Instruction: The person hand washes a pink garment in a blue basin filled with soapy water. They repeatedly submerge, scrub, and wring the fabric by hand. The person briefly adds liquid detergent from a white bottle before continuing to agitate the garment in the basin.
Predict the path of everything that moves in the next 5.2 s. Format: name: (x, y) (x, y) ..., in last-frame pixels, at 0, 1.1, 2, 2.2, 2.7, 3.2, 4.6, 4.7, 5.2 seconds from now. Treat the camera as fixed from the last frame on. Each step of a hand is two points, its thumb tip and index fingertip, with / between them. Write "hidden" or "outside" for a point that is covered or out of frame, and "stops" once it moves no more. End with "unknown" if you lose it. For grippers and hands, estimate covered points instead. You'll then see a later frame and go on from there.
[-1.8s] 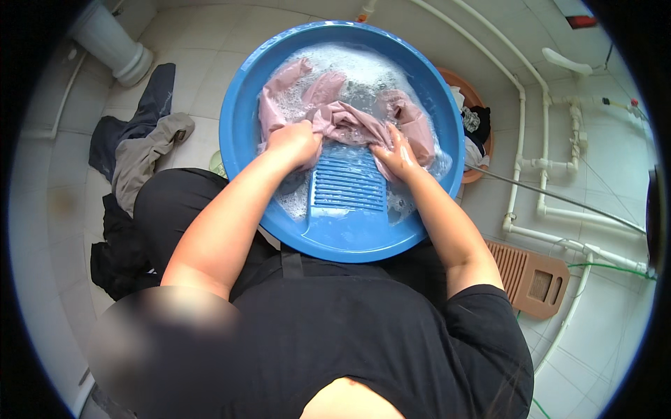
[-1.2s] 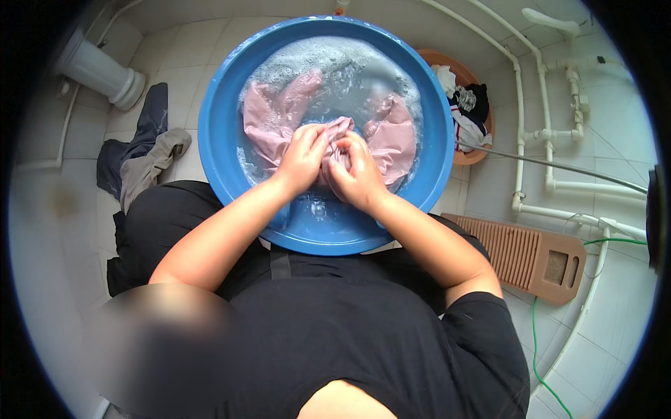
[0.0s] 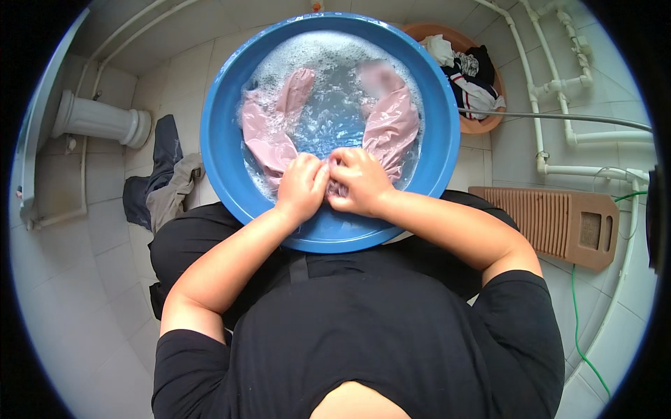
pink garment: (331, 168) (301, 121) (297, 102) (311, 98) (297, 129) (316, 154) stops
left hand: (324, 165)/(322, 166) (258, 127)/(285, 110) (291, 127)/(287, 116) (272, 107)/(287, 100) (271, 110)/(299, 103) (320, 123)/(308, 108) (317, 129)/(314, 128) (312, 126)/(311, 128) (312, 125)/(305, 122)
right hand: (330, 189)/(331, 169) (354, 147)/(358, 111) (357, 102)/(363, 90) (362, 108)/(355, 93) (349, 134)/(337, 122) (330, 127)/(337, 112) (324, 134)/(330, 131) (320, 130)/(329, 124) (323, 121)/(331, 121)

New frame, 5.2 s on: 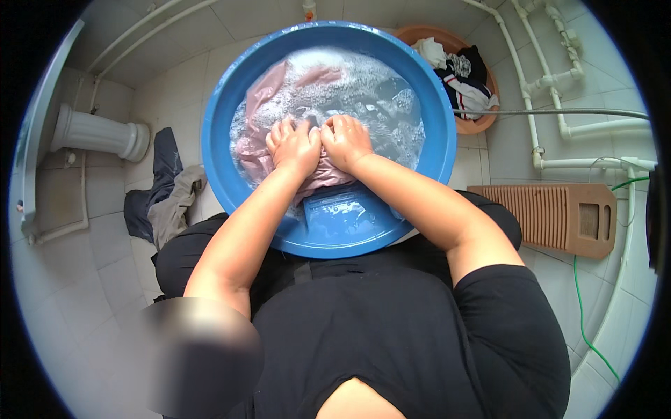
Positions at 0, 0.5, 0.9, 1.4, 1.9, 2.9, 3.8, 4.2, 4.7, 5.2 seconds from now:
pink garment: (315, 162) (321, 169) (301, 175) (309, 168) (342, 135) (313, 101) (298, 108) (334, 147) (318, 162) (317, 164)
left hand: (313, 134)/(306, 131) (323, 149)/(317, 150) (332, 192)/(330, 184) (314, 150)/(317, 158) (309, 169)/(291, 145) (306, 151)/(289, 139) (300, 161)/(281, 115) (311, 174)/(306, 143) (306, 136)/(306, 128) (313, 134)/(309, 131)
right hand: (324, 130)/(331, 130) (328, 139)/(334, 145) (337, 189)/(347, 189) (326, 146)/(329, 156) (381, 106)/(390, 110) (354, 124)/(366, 108) (344, 72)/(306, 70) (390, 121)/(382, 112) (331, 139)/(333, 140) (320, 133)/(335, 130)

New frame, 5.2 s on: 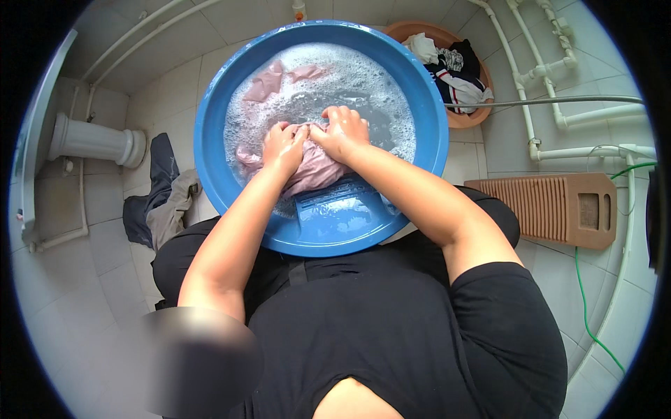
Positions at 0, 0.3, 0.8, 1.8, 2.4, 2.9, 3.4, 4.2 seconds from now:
pink garment: (309, 162) (308, 179) (303, 178) (309, 174) (311, 175) (312, 159) (313, 147) (320, 79)
left hand: (304, 133)/(300, 130) (322, 166)/(313, 165) (323, 179)/(318, 173) (312, 148)/(308, 141) (316, 145)/(316, 151) (294, 180)/(276, 141) (286, 156)/(292, 131) (263, 111)/(247, 107)
right hand: (311, 132)/(326, 128) (325, 179)/(334, 174) (326, 180)/(334, 176) (323, 146)/(342, 135) (318, 148)/(327, 155) (350, 120)/(358, 133) (334, 162)/(329, 112) (369, 66)/(372, 46)

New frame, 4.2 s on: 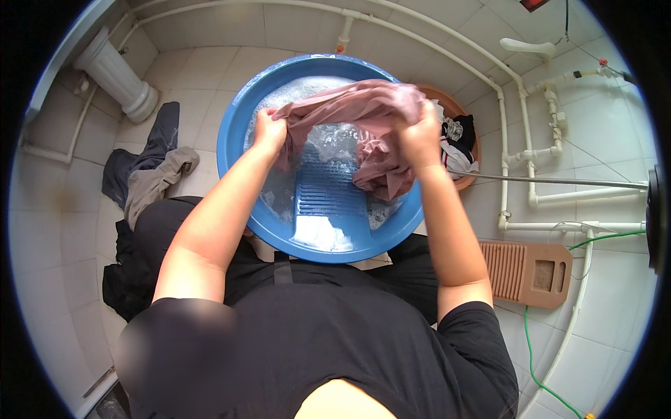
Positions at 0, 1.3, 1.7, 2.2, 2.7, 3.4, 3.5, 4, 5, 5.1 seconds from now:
pink garment: (351, 110) (345, 147) (355, 170) (366, 175) (365, 171) (372, 181) (368, 176) (371, 177) (341, 170) (340, 169)
left hand: (289, 119)/(275, 110) (308, 143)/(329, 138) (312, 158)/(313, 133) (324, 191)/(319, 176) (327, 176)/(320, 175) (329, 194)/(323, 191) (322, 175)/(317, 173) (329, 188)/(322, 190) (276, 127)/(273, 117) (274, 124)/(272, 115)
right hand: (397, 114)/(405, 98) (355, 153)/(351, 135) (329, 192)/(323, 172) (332, 201)/(335, 184) (333, 193)/(340, 180) (327, 217)/(332, 193) (318, 199)/(328, 183) (325, 214)/(334, 191) (377, 191)/(379, 188) (374, 195)/(377, 192)

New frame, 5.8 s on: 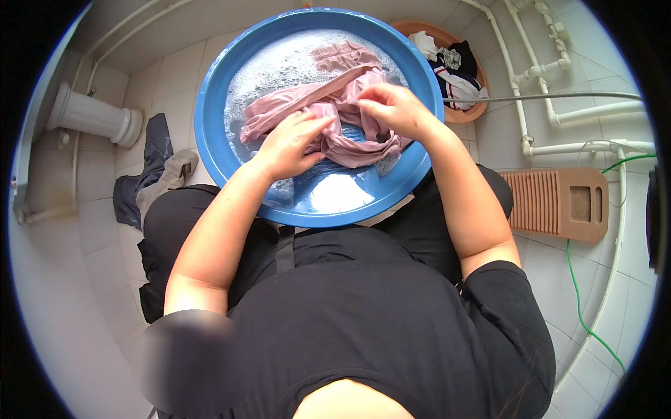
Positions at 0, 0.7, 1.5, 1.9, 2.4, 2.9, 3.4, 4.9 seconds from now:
pink garment: (330, 110) (337, 94) (340, 82) (330, 92) (337, 92) (335, 94) (339, 100) (344, 98)
left hand: (315, 149)/(328, 118) (315, 144)/(315, 109) (293, 112)/(281, 104) (304, 114)/(301, 107) (294, 100)/(309, 105) (297, 106)/(316, 108) (297, 109)/(312, 117) (281, 103)/(290, 100)
right hand: (362, 108)/(360, 100) (353, 102)/(356, 86) (337, 112)/(345, 103) (338, 111)/(346, 97) (291, 144)/(301, 133) (307, 107)/(311, 118) (298, 126)/(305, 137) (280, 173)/(279, 157)

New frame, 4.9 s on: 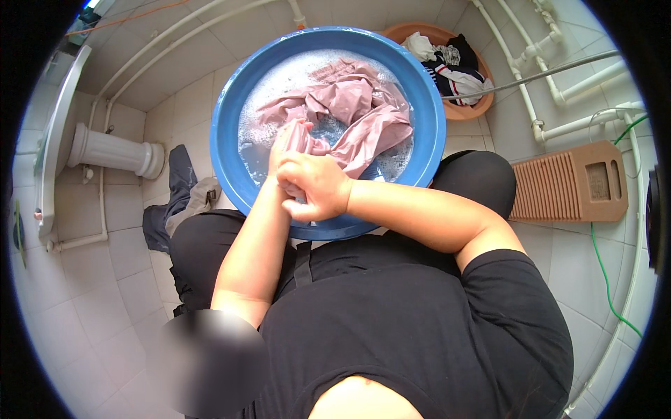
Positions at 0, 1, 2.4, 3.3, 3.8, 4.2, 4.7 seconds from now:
pink garment: (344, 113) (338, 111) (333, 110) (340, 110) (325, 111) (343, 108) (341, 113)
left hand: (288, 126)/(296, 122) (289, 111)/(304, 112) (284, 122)/(314, 118) (302, 131)/(317, 133) (279, 128)/(286, 123) (278, 126)/(302, 123) (298, 138)/(312, 141)
right hand: (292, 192)/(288, 178) (325, 114)/(334, 122) (308, 161)/(306, 151) (309, 152)/(311, 149) (339, 124)/(352, 113) (290, 166)/(291, 149) (296, 176)/(299, 172)

